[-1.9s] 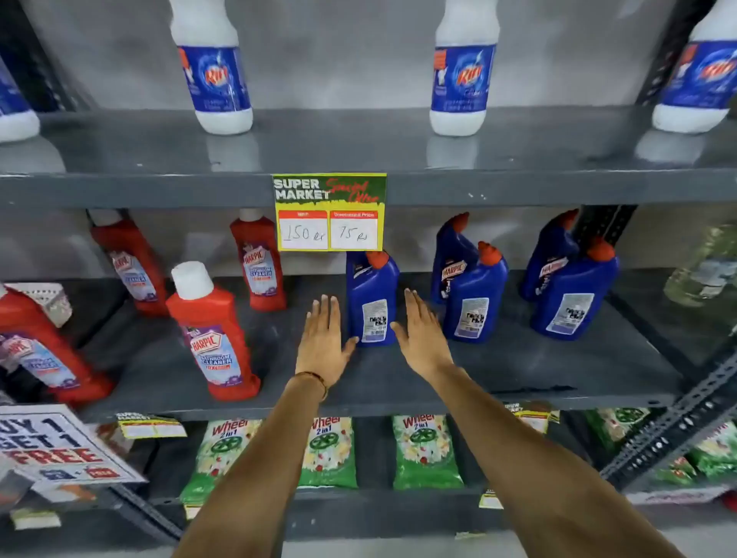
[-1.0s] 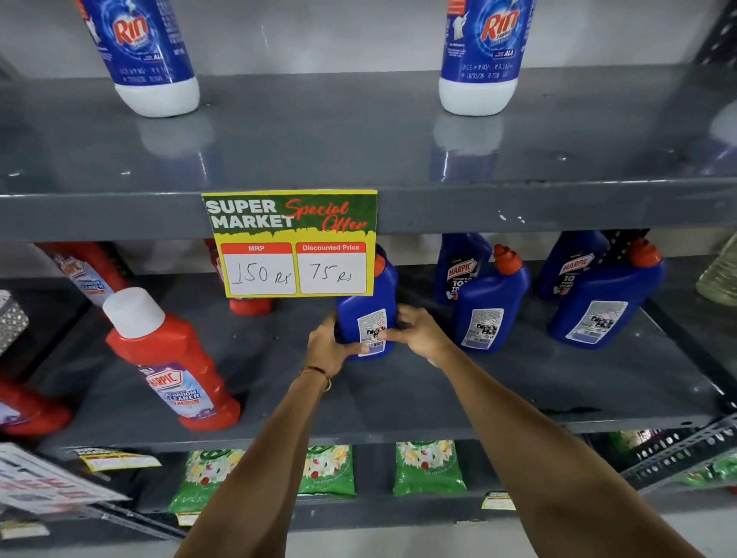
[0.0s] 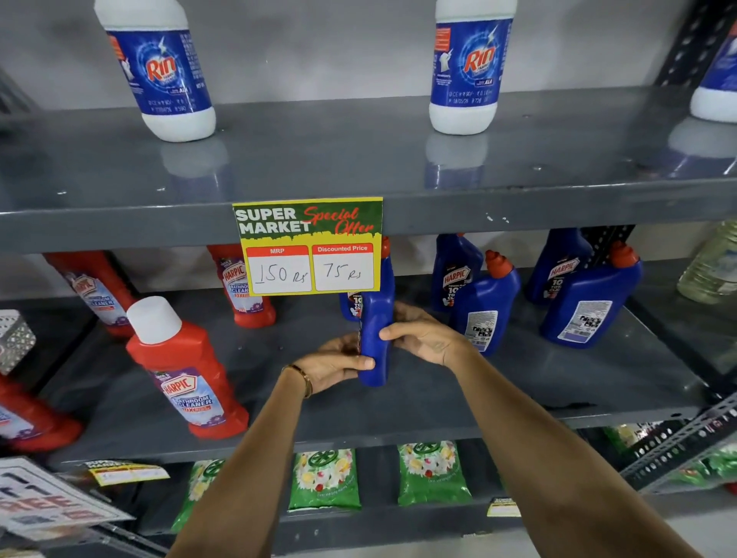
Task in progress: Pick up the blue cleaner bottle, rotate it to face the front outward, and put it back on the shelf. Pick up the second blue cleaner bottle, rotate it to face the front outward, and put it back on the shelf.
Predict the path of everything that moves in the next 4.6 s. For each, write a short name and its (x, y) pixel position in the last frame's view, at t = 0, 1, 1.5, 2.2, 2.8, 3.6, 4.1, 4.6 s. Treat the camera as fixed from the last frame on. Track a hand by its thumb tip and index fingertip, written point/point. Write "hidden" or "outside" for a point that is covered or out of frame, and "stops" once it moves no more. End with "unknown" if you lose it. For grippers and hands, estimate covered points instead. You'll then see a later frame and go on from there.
blue Harpic cleaner bottle: (377, 320) (367, 325) stops
left hand: (377, 366)/(384, 342) (370, 368)/(346, 346) (368, 372)/(339, 357) (454, 359)/(425, 332) (481, 347)/(456, 317) (492, 357)/(482, 333) (489, 351)/(481, 331) (484, 350)/(458, 336)
right hand: (377, 338)/(363, 312) (383, 347)/(379, 320) (399, 350)/(412, 321) (489, 347)/(513, 328) (491, 337)/(488, 316) (491, 332)/(478, 303) (507, 322)/(491, 297) (504, 322)/(493, 294)

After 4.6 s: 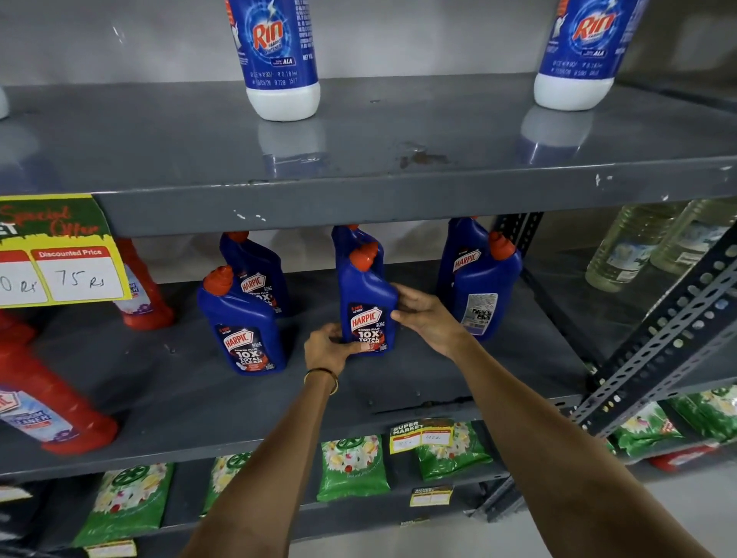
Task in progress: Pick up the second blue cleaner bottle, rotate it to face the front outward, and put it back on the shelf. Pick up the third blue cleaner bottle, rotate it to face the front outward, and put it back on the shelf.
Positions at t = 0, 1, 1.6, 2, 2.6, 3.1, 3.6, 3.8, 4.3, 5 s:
blue Harpic cleaner bottle: (485, 290) (485, 290) (480, 291) (481, 289) (510, 284) (512, 277) (492, 289) (490, 287) (488, 290) (496, 303)
left hand: (373, 347)/(352, 333) (399, 364)/(376, 358) (476, 329)/(456, 303) (486, 323)/(462, 294) (498, 315)/(481, 299) (500, 320)/(505, 307) (502, 328)/(469, 308) (491, 326)/(464, 308) (482, 333)/(459, 319) (487, 345)/(469, 337)
right hand: (391, 318)/(385, 289) (461, 338)/(469, 328) (491, 321)/(498, 300) (495, 311)/(494, 298) (494, 295)/(493, 273) (532, 265)/(497, 263) (520, 284)/(505, 274) (520, 286)/(506, 273) (507, 335)/(491, 310) (507, 340)/(503, 331)

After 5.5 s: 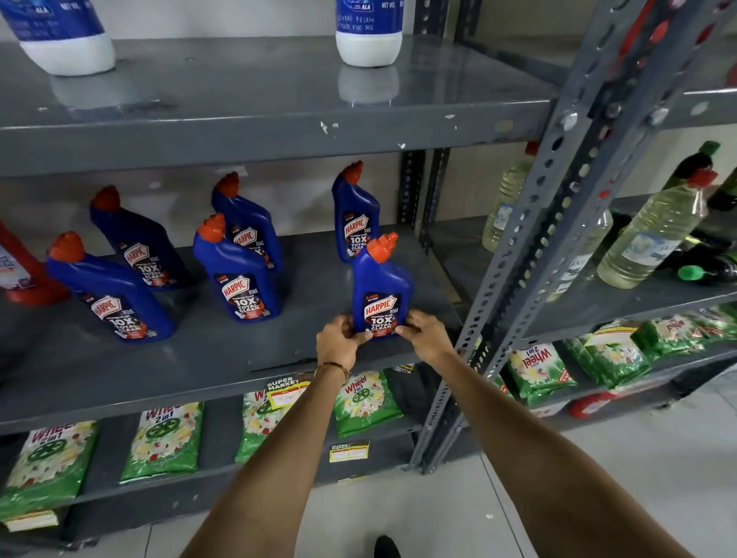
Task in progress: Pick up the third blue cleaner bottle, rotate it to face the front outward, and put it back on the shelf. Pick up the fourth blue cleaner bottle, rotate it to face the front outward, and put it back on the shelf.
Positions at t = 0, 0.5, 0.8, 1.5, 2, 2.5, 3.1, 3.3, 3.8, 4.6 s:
blue Harpic cleaner bottle: (236, 275) (236, 275) (236, 275) (236, 275) (236, 275) (241, 274) (239, 308) (239, 319) stops
left hand: (374, 334)/(357, 323) (376, 342)/(357, 331) (369, 347)/(353, 330) (250, 355)/(230, 335) (211, 329)/(191, 314) (238, 316)/(234, 303) (232, 346)/(226, 337) (232, 357)/(226, 345) (213, 361)/(197, 339) (96, 384)/(92, 366)
right hand: (397, 329)/(399, 318) (401, 336)/(401, 324) (402, 344)/(403, 321) (363, 376)/(372, 362) (257, 330)/(288, 302) (264, 309)/(273, 292) (270, 339)/(279, 321) (271, 350)/(277, 333) (278, 358)/(300, 331) (171, 386)/(198, 362)

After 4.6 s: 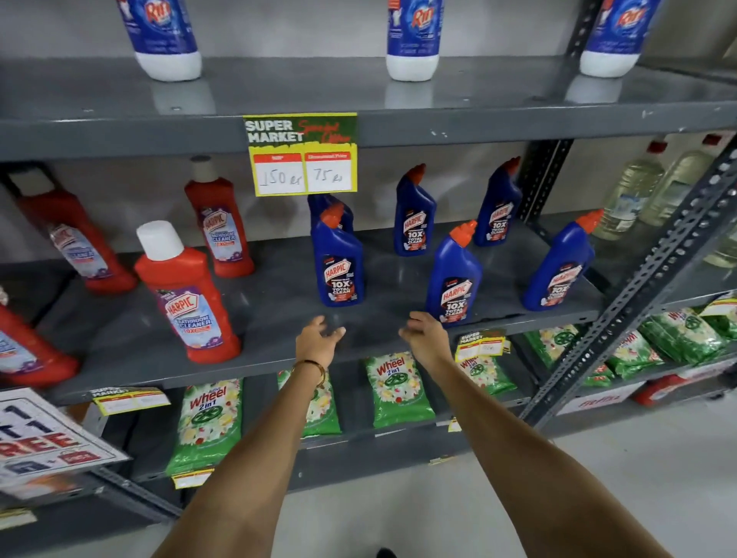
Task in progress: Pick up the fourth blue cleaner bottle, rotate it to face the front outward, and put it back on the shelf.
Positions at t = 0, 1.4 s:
blue Harpic cleaner bottle: (339, 262) (345, 287)
left hand: (344, 328)/(323, 318) (334, 316)/(323, 309)
right hand: (402, 331)/(411, 315) (362, 316)/(364, 301)

